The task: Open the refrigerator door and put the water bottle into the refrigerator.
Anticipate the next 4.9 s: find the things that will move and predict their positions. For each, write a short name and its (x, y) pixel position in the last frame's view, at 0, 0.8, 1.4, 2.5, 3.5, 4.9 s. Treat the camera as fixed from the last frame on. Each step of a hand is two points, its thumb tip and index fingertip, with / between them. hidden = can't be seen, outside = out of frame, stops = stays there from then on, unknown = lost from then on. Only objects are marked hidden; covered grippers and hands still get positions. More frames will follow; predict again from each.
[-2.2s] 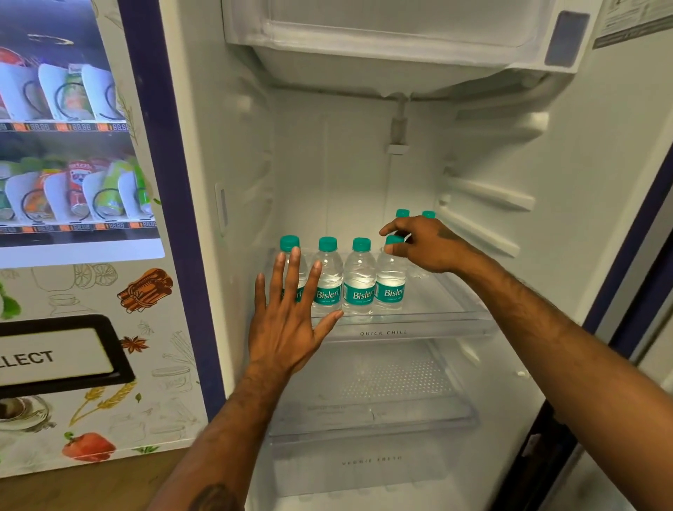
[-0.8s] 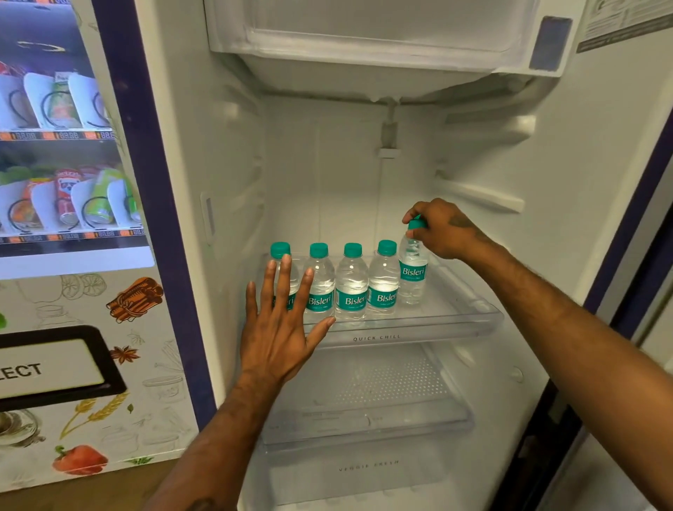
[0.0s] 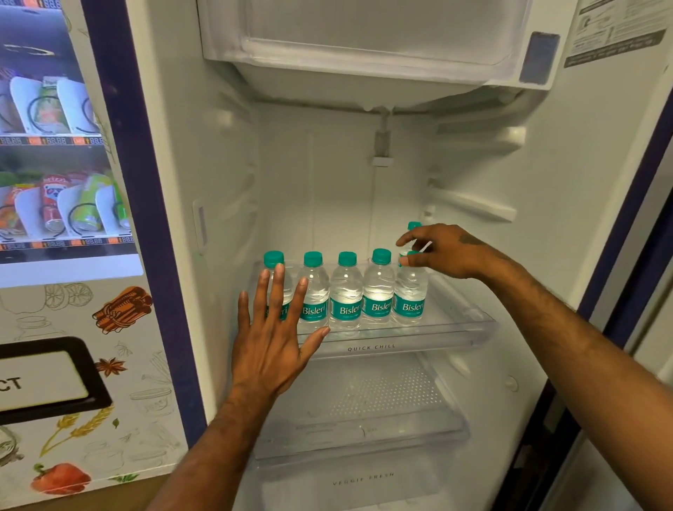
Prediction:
small water bottle with teal cap: (414, 234) (410, 247) (432, 264) (443, 291) (453, 253) (453, 253)
left hand: (324, 328)/(297, 278) (324, 329)/(297, 279) (322, 330)/(298, 281) (324, 330)/(297, 279) (375, 209)/(338, 163) unknown
right hand: (401, 257)/(398, 244) (406, 232)/(411, 221) (429, 233)/(431, 223) (438, 265)/(442, 249) (409, 188)/(422, 200) unknown

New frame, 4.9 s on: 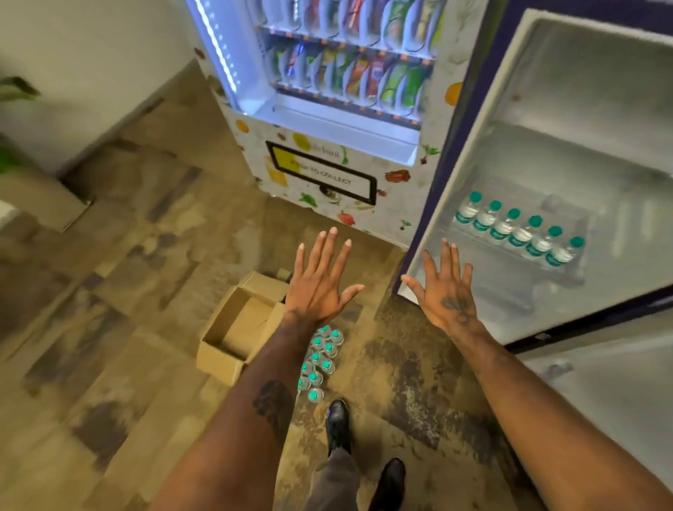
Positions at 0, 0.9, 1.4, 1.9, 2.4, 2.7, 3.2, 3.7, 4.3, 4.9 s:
small water bottle with teal cap: (323, 330) (323, 330) (323, 330) (330, 333) (338, 323) (353, 308) (403, 278) (512, 199) (513, 178) (486, 196)
small water bottle with teal cap: (335, 336) (335, 336) (335, 336) (336, 336) (356, 329) (375, 316) (427, 290) (551, 212) (541, 185) (505, 202)
left hand: (360, 282)/(343, 242) (324, 327)/(323, 313) (325, 333)/(329, 324) (322, 330)/(327, 324) (333, 320)/(335, 314) (352, 306)/(353, 299) (407, 276)/(405, 269) (525, 187)/(520, 176) (522, 167)/(523, 155) (491, 188)/(492, 177)
right hand: (407, 274)/(426, 251) (339, 337)/(343, 324) (342, 345)/(336, 331) (338, 341)/(335, 333) (361, 326)/(359, 321) (374, 311)/(379, 306) (427, 280)/(433, 278) (568, 194)/(569, 199) (555, 168)/(560, 168) (505, 190)/(513, 186)

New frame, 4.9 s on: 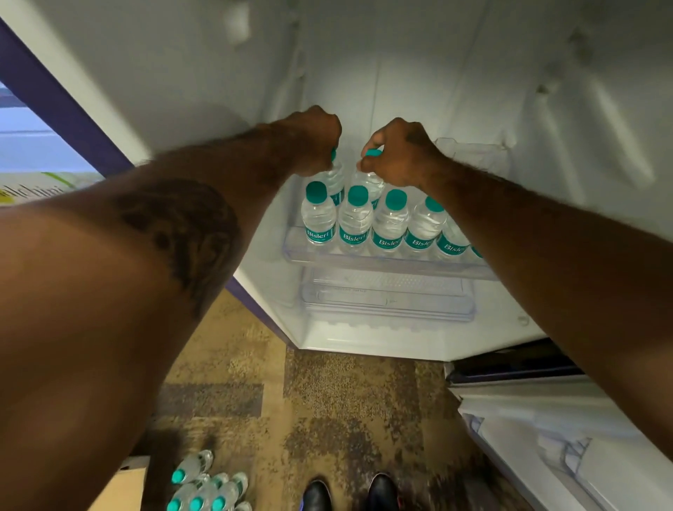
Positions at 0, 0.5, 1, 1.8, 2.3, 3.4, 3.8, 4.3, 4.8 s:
small water bottle with teal cap: (331, 181) (330, 184) (332, 185) (327, 176) (323, 170) stops
small water bottle with teal cap: (191, 467) (191, 467) (191, 467) (191, 467) (191, 467) (191, 467) (195, 469) (185, 455) (163, 436)
small water bottle with teal cap: (227, 495) (227, 495) (227, 495) (227, 495) (227, 495) (227, 495) (226, 497) (234, 467) (214, 444)
left hand: (332, 163)/(328, 142) (331, 173)/(328, 152) (334, 164)/(331, 142) (356, 267)/(338, 176) (155, 444)/(112, 367) (167, 503)/(165, 481) (180, 486)/(182, 467) (170, 464)/(166, 449) (143, 446)/(142, 425)
right hand: (358, 159)/(369, 147) (346, 168)/(360, 153) (359, 142)/(377, 137) (397, 242)/(455, 163) (208, 443)/(255, 360) outside/(213, 497) (224, 509)/(214, 499) (227, 469)/(225, 460) (186, 445)/(200, 431)

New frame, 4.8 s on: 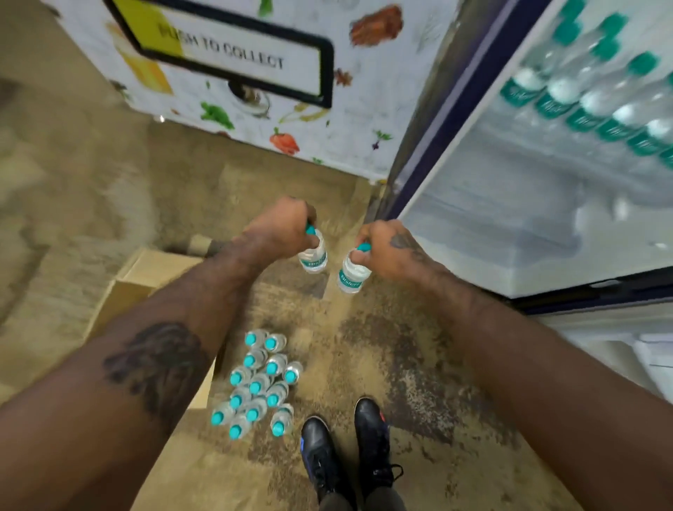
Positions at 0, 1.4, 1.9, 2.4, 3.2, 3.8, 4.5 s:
small water bottle with teal cap: (312, 250) outside outside (639, 58) (643, 56) (624, 53) (624, 53)
small water bottle with teal cap: (355, 269) outside outside (667, 67) outside (663, 65) (663, 65)
left hand: (316, 241)/(310, 227) outside outside (650, 47)/(646, 37) (662, 44)/(654, 29) outside (394, 205)/(381, 135)
right hand: (349, 253)/(359, 247) outside outside (658, 52)/(666, 48) (658, 46)/(664, 48) outside (461, 225)/(485, 192)

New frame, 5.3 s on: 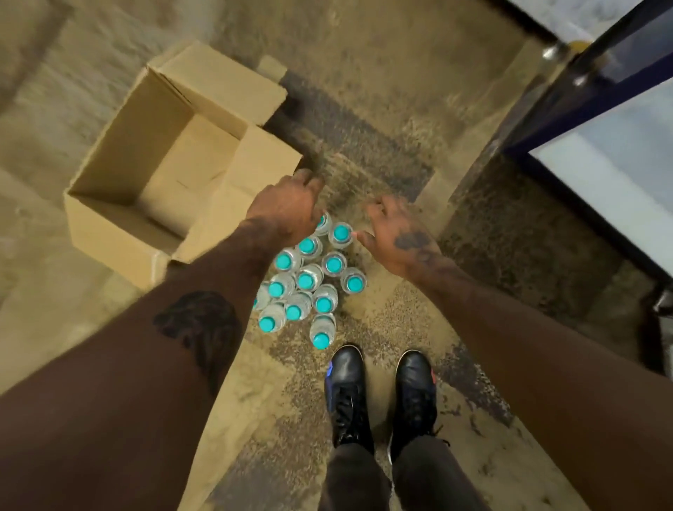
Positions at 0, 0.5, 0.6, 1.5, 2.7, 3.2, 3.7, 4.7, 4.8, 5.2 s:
small water bottle with teal cap: (321, 223) (325, 223) (325, 223) outside hidden hidden hidden hidden hidden hidden
small water bottle with teal cap: (341, 235) (339, 237) (343, 236) outside hidden hidden hidden hidden hidden hidden
left hand: (322, 205)/(318, 179) (321, 221)/(322, 206) (318, 217)/(320, 205) outside unknown
right hand: (357, 230)/(363, 200) (340, 238)/(338, 226) (343, 228)/(343, 220) outside unknown

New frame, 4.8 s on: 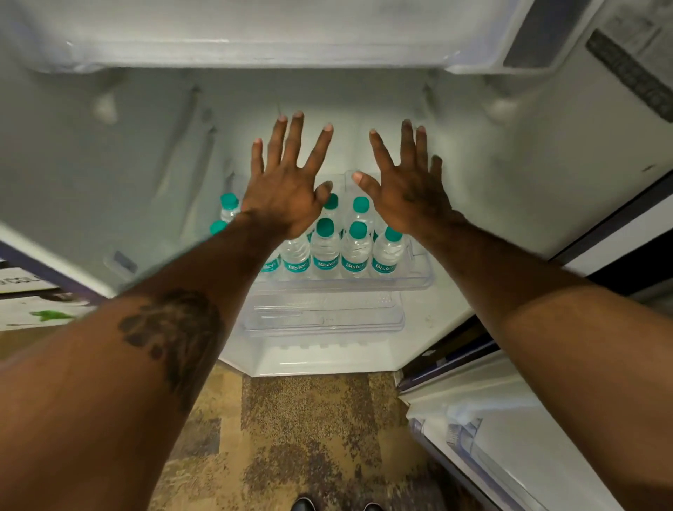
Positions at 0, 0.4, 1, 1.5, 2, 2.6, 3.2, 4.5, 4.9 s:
small water bottle with teal cap: outside outside outside outside outside outside outside (230, 152) (236, 165)
small water bottle with teal cap: outside outside outside outside outside outside outside (307, 145) (293, 161)
left hand: (335, 179)/(326, 125) (262, 259)/(238, 198) outside outside outside outside outside (224, 135)/(220, 118) (236, 156)/(233, 142)
right hand: (357, 174)/(377, 131) (288, 241)/(311, 182) outside/(141, 448) outside outside outside outside/(188, 501) (311, 115)/(318, 109) (281, 135)/(293, 126)

